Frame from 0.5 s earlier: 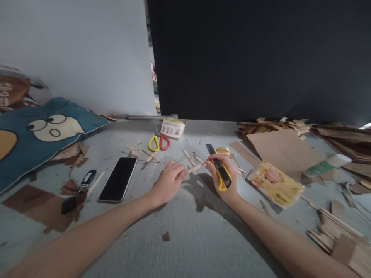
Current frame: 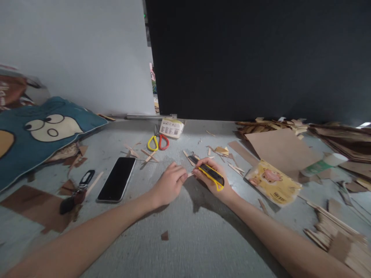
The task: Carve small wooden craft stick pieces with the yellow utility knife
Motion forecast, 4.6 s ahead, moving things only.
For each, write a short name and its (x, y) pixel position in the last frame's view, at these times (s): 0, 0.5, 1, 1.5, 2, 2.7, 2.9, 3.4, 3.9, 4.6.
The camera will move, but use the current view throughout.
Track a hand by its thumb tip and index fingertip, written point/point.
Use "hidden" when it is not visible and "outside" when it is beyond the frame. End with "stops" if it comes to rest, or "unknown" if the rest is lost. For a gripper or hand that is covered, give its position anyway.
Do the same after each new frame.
yellow utility knife: (209, 172) (208, 173) (209, 174) (208, 185) (215, 165) (221, 171) (220, 171) (220, 172) (215, 179) (214, 184)
small wooden craft stick piece: (191, 175) (193, 178) (184, 168) (180, 170) (187, 171) (182, 166) (184, 169) (184, 177) (186, 179) (187, 178)
left hand: (189, 174)/(184, 185) (193, 184)/(184, 192) (186, 165)/(183, 174) (178, 164)/(174, 174) (184, 171)/(189, 172) (182, 167)/(183, 165) (176, 166)/(182, 169) (182, 173)/(185, 170) (187, 185)/(189, 173) (191, 188)/(191, 176)
right hand: (192, 171)/(197, 169) (194, 169)/(198, 167) (194, 169)/(197, 171) (195, 180)/(193, 173) (204, 162)/(200, 160) (212, 168)/(204, 164) (210, 168)/(203, 165) (201, 166)/(204, 170) (194, 172)/(194, 179) (195, 177)/(192, 183)

